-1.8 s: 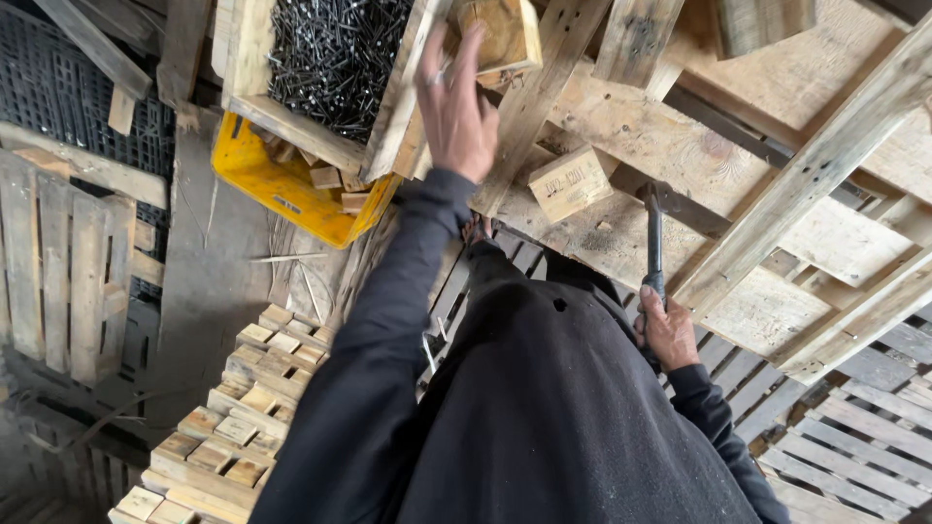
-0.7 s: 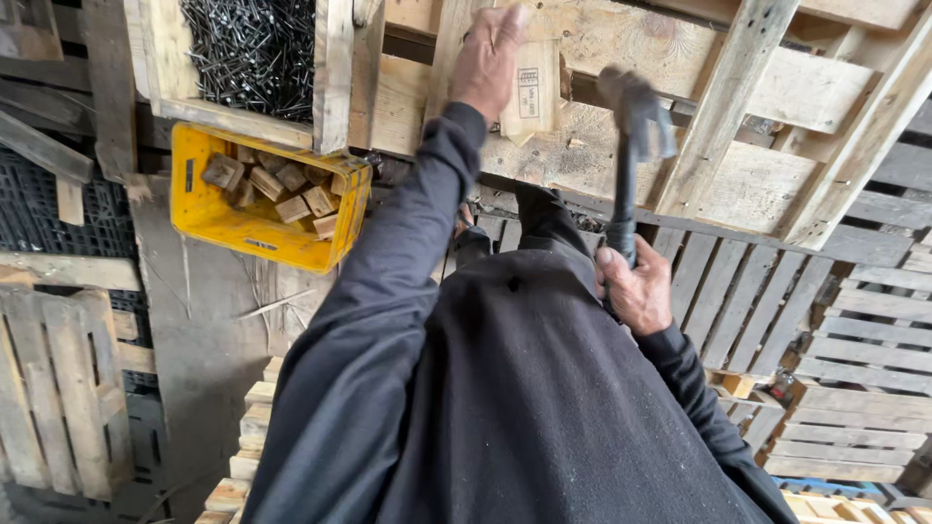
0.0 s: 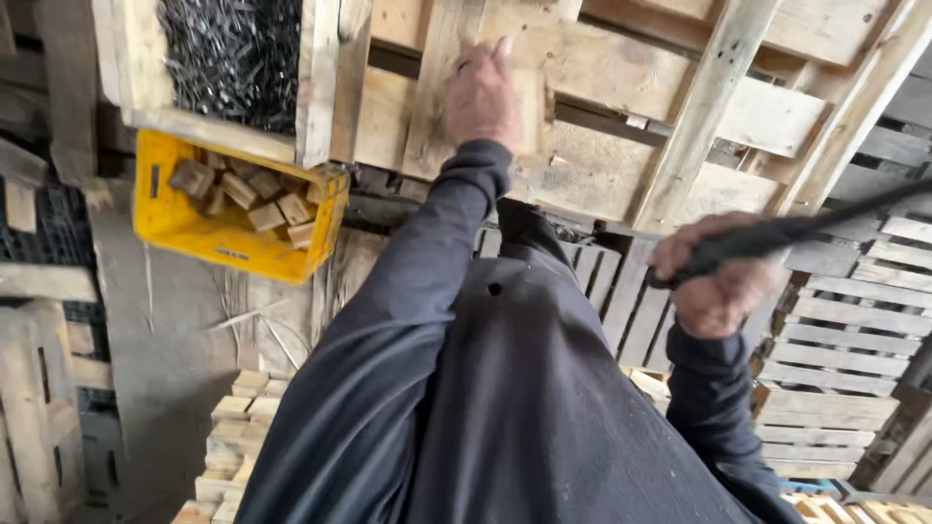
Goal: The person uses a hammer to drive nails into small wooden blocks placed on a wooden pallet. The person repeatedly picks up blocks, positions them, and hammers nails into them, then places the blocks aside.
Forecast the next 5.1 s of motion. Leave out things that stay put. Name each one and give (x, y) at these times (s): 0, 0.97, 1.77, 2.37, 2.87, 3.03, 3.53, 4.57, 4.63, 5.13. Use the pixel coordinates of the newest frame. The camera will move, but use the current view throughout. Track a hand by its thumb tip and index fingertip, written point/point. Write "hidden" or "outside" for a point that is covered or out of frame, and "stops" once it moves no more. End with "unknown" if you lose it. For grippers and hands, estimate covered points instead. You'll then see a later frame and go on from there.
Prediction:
claw hammer with black grip: (815, 223) (603, 202) (894, 267) (666, 162) (568, 186) (556, 200) (770, 373) (824, 365) (824, 390) (836, 368)
thick wooden block with nails: (526, 109) (535, 109) (540, 108) (531, 108) (490, 124) (488, 131) (504, 131) stops
left hand: (503, 43)/(496, 62) (517, 44)/(493, 38) (522, 37)/(501, 35) (493, 76)/(471, 27) (489, 179)/(461, 115) (446, 180)/(429, 115) (497, 82)/(481, 76) (491, 80)/(476, 70) (491, 81)/(475, 69) (483, 82)/(469, 75)
right hand: (734, 278)/(709, 235) (593, 235)/(595, 243) (799, 316)/(748, 250) (638, 224)/(637, 230) (562, 233)/(568, 250) (555, 248)/(554, 256) (678, 357)/(649, 303) (767, 383)/(719, 304) (786, 423)/(752, 323) (805, 386)/(765, 334)

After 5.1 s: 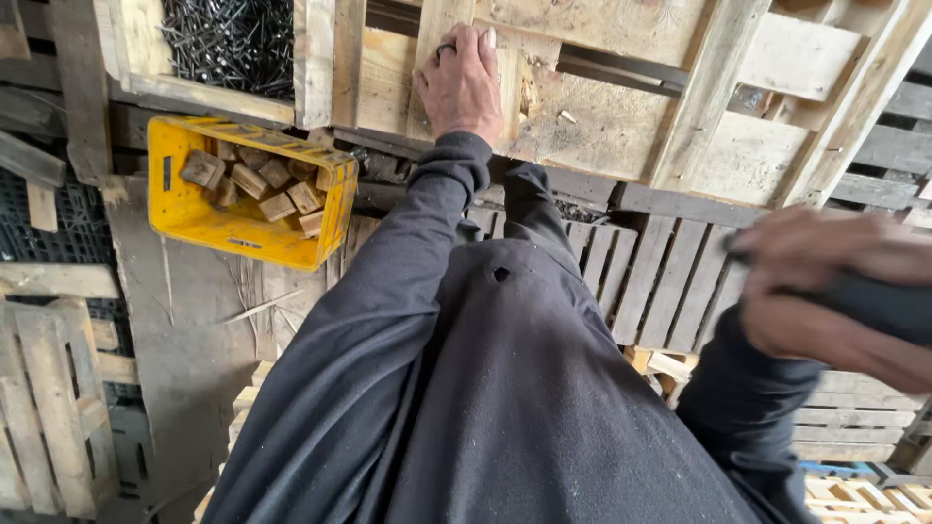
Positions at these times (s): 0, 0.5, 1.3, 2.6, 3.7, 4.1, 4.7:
claw hammer with black grip: (881, 303) (739, 147) (705, 193) (590, 180) (841, 307) (822, 236) (902, 260)
thick wooden block with nails: (508, 87) (507, 89) (507, 95) (476, 83) (526, 103) stops
left hand: (486, 40)/(472, 35) (487, 42)/(472, 38) (488, 39)/(474, 36) (508, 101)/(454, 29) (550, 154)/(487, 71) (544, 152)/(479, 78) (552, 150)/(486, 80)
right hand: (846, 325)/(799, 274) (665, 236)/(644, 251) (601, 231)/(597, 236) (585, 219)/(591, 236) (745, 318)/(692, 259) (816, 313)/(726, 251) (903, 317)/(784, 228)

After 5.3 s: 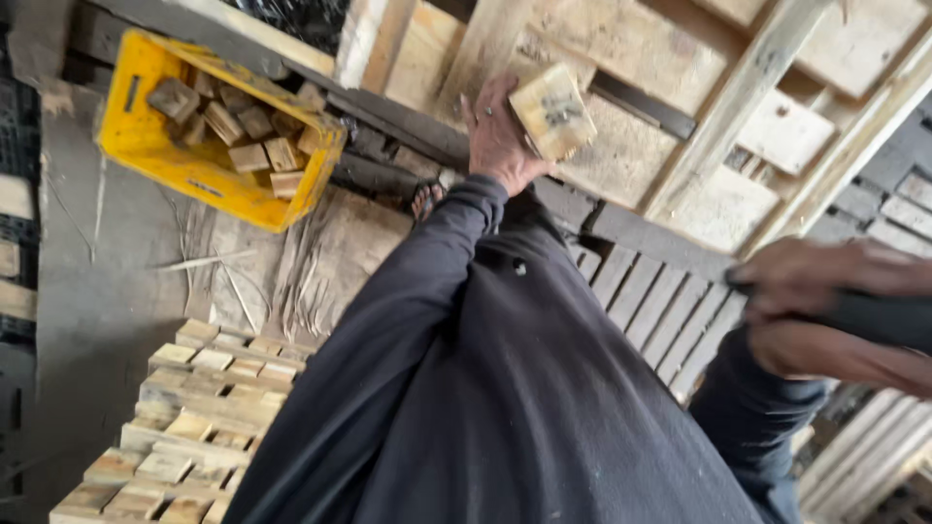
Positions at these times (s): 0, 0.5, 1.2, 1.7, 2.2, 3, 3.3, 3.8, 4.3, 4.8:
claw hammer with black grip: (881, 316) (832, 281) (885, 390) (919, 361) (877, 281) (800, 369) (626, 194) (612, 200) (597, 206) (600, 208)
thick wooden block with nails: (552, 114) (546, 113) (554, 109) (559, 109) (561, 111) (548, 107) (550, 105) (541, 68) (519, 69) (521, 93)
left hand: (560, 160)/(510, 78) (564, 160)/(509, 77) (571, 155)/(514, 75) (572, 155)/(516, 76) (570, 152)/(517, 80) (557, 154)/(504, 82) (562, 146)/(501, 72) (566, 123)/(493, 44) (551, 110)/(477, 35) (527, 142)/(498, 64)
right hand: (840, 357)/(803, 277) (783, 334)/(742, 278) (826, 403)/(790, 316) outside/(855, 310) (820, 337)/(765, 269) (712, 360)/(672, 291) (602, 248)/(589, 262) (596, 251)/(580, 271) (582, 239)/(578, 264) (585, 239)/(584, 251)

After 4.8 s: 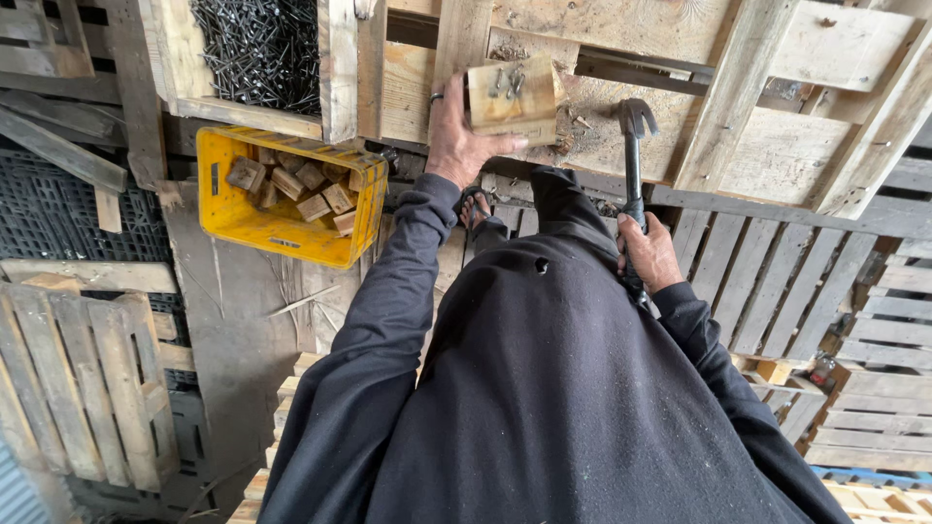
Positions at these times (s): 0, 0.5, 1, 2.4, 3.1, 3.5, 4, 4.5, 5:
claw hammer with black grip: (633, 182) (720, 132) (673, 121) (624, 154) (628, 155) (822, 168) (663, 121) (639, 143) (597, 186)
thick wooden block with nails: (511, 95) (552, 84) (563, 74) (529, 99) (541, 83) (543, 90) (538, 97) (531, 99) (530, 99)
left hand: (528, 141)/(483, 73) (575, 108)/(515, 61) (582, 115)/(519, 61) (464, 85)/(549, 107) (546, 135)/(504, 61) (517, 115)/(529, 57) (521, 132)/(523, 53) (508, 119)/(510, 44) (502, 115)/(507, 45)
right hand: (623, 218)/(626, 231) (684, 205)/(670, 211) (662, 171)/(650, 196) (622, 204)/(622, 220) (623, 200)/(617, 219) (743, 216)/(704, 206) (658, 172)/(639, 190) (623, 186)/(615, 203) (588, 232)/(591, 238)

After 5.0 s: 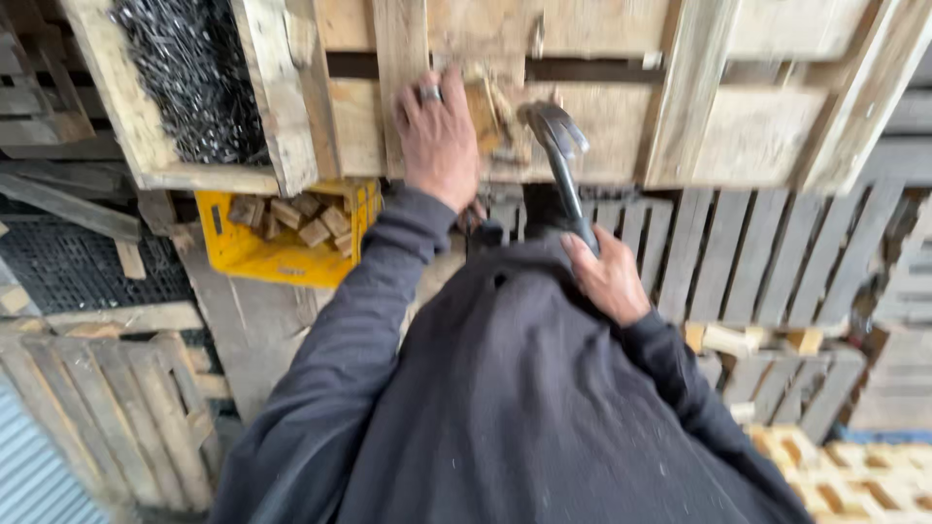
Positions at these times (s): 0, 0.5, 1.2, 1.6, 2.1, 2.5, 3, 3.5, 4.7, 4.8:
claw hammer with black grip: (568, 189) (551, 179) (557, 150) (685, 265) (781, 282) (626, 129) (553, 183) (577, 170) (700, 45) (700, 45)
thick wooden block with nails: (485, 114) (476, 112) (476, 109) (481, 112) (480, 111) (481, 109) (473, 112) (390, 105) (395, 203) (398, 216)
left hand: (462, 132)/(451, 65) (469, 153)/(439, 68) (465, 149)/(434, 64) (462, 150)/(444, 70) (458, 146)/(440, 63) (469, 150)/(442, 61) (474, 158)/(445, 73) (377, 125)/(394, 104) (385, 215)/(361, 208) (390, 225)/(367, 217)
right hand: (564, 238)/(571, 242) (540, 225)/(554, 215) (554, 199)/(572, 204) (581, 250)/(583, 236) (612, 258)/(611, 235) (605, 193)/(602, 197) (557, 227)/(577, 232) (575, 211)/(583, 225) (557, 157)/(561, 117) (548, 163)/(566, 115)

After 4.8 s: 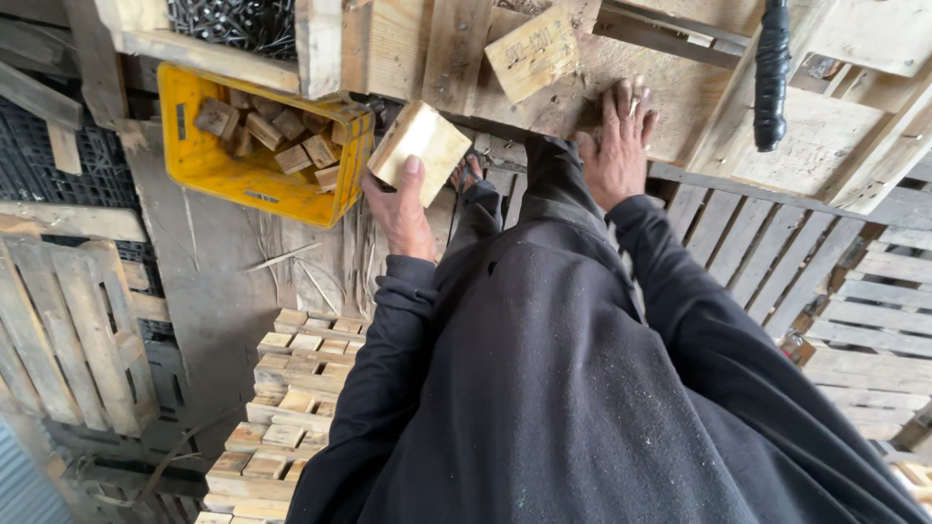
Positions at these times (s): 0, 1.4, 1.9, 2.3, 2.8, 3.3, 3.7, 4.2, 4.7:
claw hammer with black grip: (773, 36) outside outside (631, 122) (793, 210) outside outside (660, 97) (619, 108)
thick wooden block with nails: (418, 151) (517, 60) (528, 35) (546, 33) (561, 24) (570, 14) (574, 10) (560, 20) (544, 20)
left hand: (410, 159)/(379, 146) (552, 91)/(470, 68) (558, 77)/(473, 43) (567, 83)/(483, 18) (583, 76)/(496, 6) (583, 80)/(507, 10) (584, 61)/(512, 7) (581, 53)/(498, 4) (558, 78)/(494, 34)
right hand: (581, 128)/(612, 80) (749, 57)/(795, 15) (767, 81)/(781, 69) (659, 180)/(654, 181) (718, 203)/(706, 195) outside/(878, 182) (879, 180)/(824, 169) (669, 166)/(663, 179) (623, 135)/(624, 161)

